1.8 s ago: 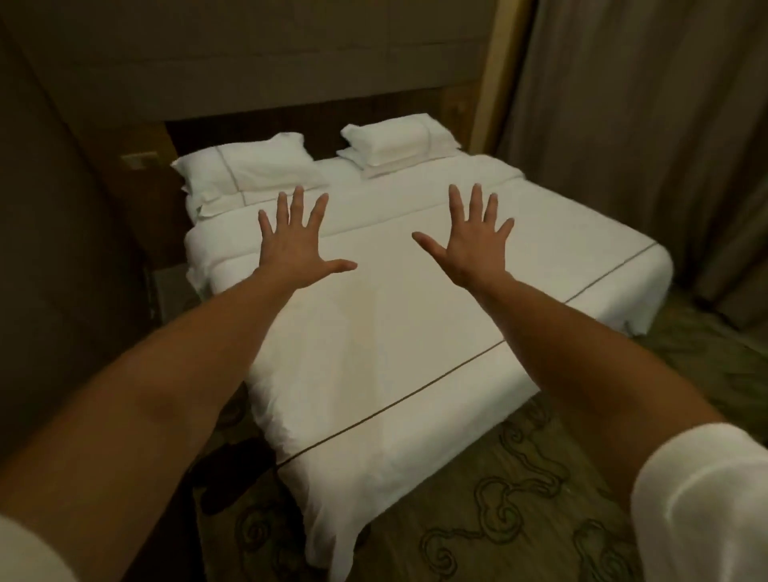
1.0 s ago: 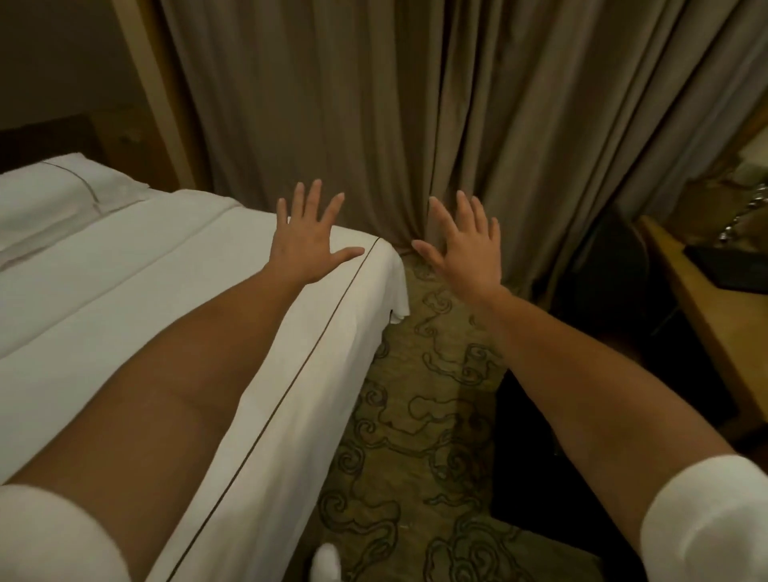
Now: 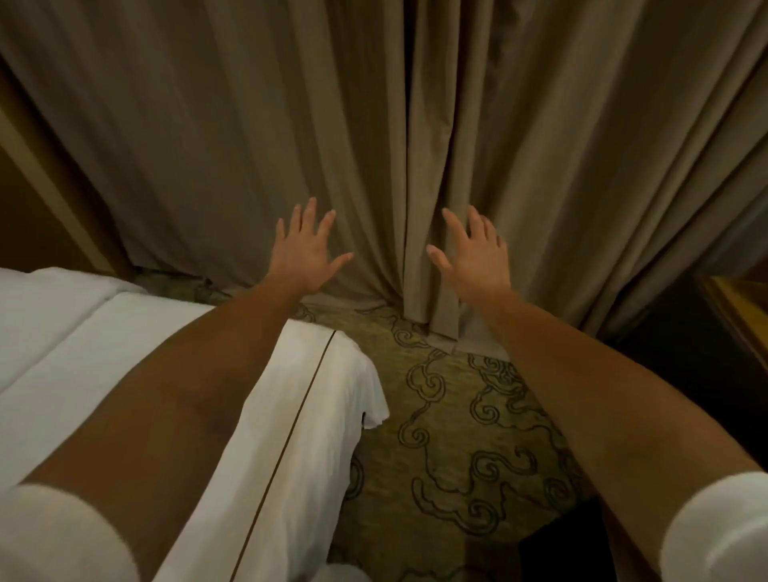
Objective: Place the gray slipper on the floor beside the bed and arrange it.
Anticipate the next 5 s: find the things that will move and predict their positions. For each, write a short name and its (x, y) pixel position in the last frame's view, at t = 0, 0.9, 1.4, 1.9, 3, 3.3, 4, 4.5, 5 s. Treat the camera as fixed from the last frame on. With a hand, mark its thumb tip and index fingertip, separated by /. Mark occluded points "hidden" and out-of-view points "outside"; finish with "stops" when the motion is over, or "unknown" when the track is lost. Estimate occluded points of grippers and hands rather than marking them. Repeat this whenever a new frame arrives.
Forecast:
gray slipper: hidden (289, 332) (289, 332) (289, 332) (289, 332) (288, 330) (284, 337) (279, 336) (269, 331)
left hand: (349, 252)/(328, 211) (301, 178)/(285, 162) (264, 186)/(242, 170) (232, 220)/(212, 212) (262, 326)/(251, 323) (275, 332)/(262, 332) (278, 335)/(281, 343) (271, 338)/(273, 340) (265, 338)/(256, 343)
right hand: (433, 245)/(450, 212) (354, 159)/(353, 140) (306, 164)/(298, 150) (258, 196)/(249, 187) (269, 314)/(264, 308) (284, 323)/(287, 318) (283, 334)/(288, 337) (280, 333)/(283, 336) (275, 327)/(274, 327)

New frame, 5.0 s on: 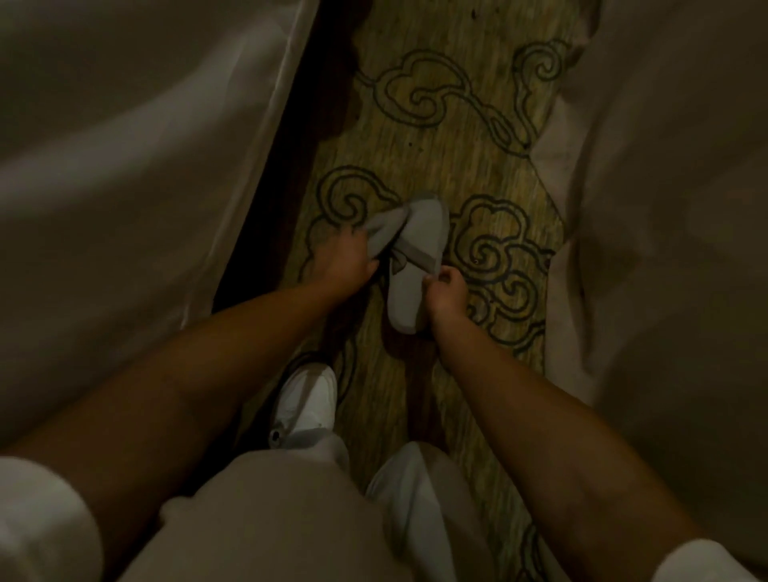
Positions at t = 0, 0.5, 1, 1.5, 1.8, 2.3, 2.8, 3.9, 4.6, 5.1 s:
gray slipper: (418, 262) (417, 274) (414, 234) (423, 240) (422, 239) (418, 242) (422, 209) (410, 212) (397, 216) (392, 215)
gray slipper: (379, 232) (385, 243) (368, 279) (353, 237) (352, 237) (385, 278) (409, 249) (389, 272) stops
left hand: (372, 259)/(358, 236) (376, 267)/(370, 241) (386, 265)/(362, 271) (411, 249)/(418, 232) (410, 244)/(415, 234) (404, 227)/(407, 219) (385, 236)/(391, 216) (348, 284)/(370, 234) (344, 294)/(365, 239) (346, 293)/(358, 240)
right hand: (427, 277)/(429, 274) (406, 301)/(420, 300) (436, 265)/(438, 251) (382, 298)/(386, 302) (374, 299)/(373, 295) (361, 291)/(365, 285) (382, 261)/(391, 259) (431, 262)/(448, 223) (439, 250)/(446, 207) (431, 250)/(441, 207)

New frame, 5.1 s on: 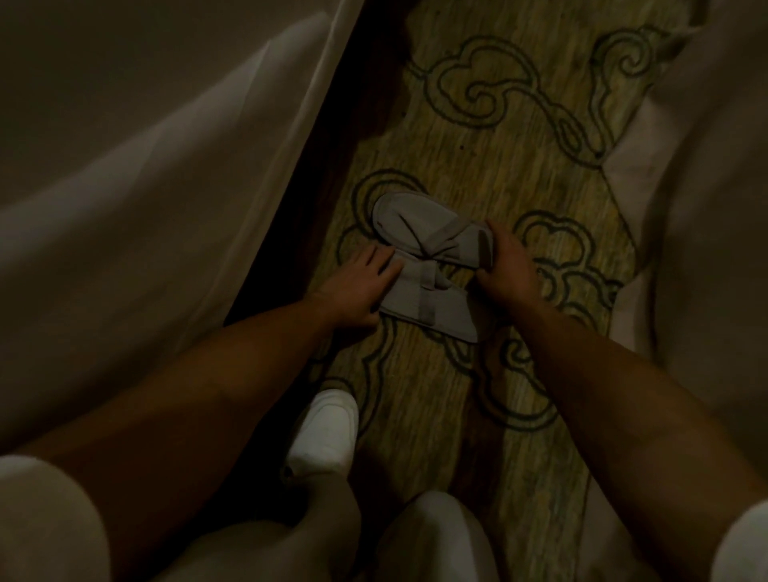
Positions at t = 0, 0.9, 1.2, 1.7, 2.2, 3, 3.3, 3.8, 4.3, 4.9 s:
gray slipper: (437, 233) (438, 229) (436, 227) (440, 226) (442, 215) (447, 245) (440, 226) (447, 238) stops
gray slipper: (424, 299) (415, 292) (415, 280) (416, 280) (436, 280) (419, 293) (416, 299) (420, 293) (424, 298) (432, 299)
left hand: (378, 318)/(395, 259) (376, 313)/(388, 251) (386, 304)/(389, 243) (385, 300)/(394, 243) (385, 218)/(370, 194) (377, 241)/(364, 223) (372, 245)/(366, 251) (370, 247)/(372, 252) (375, 254)/(362, 247) (377, 256)/(366, 239)
right hand: (477, 276)/(494, 226) (428, 279)/(434, 215) (431, 250)/(434, 243) (433, 249)/(447, 230) (469, 215)/(481, 228) (458, 263)/(453, 273) (461, 248)/(450, 249) (469, 257)/(459, 263) (496, 273)/(511, 278) (499, 296)/(517, 302)

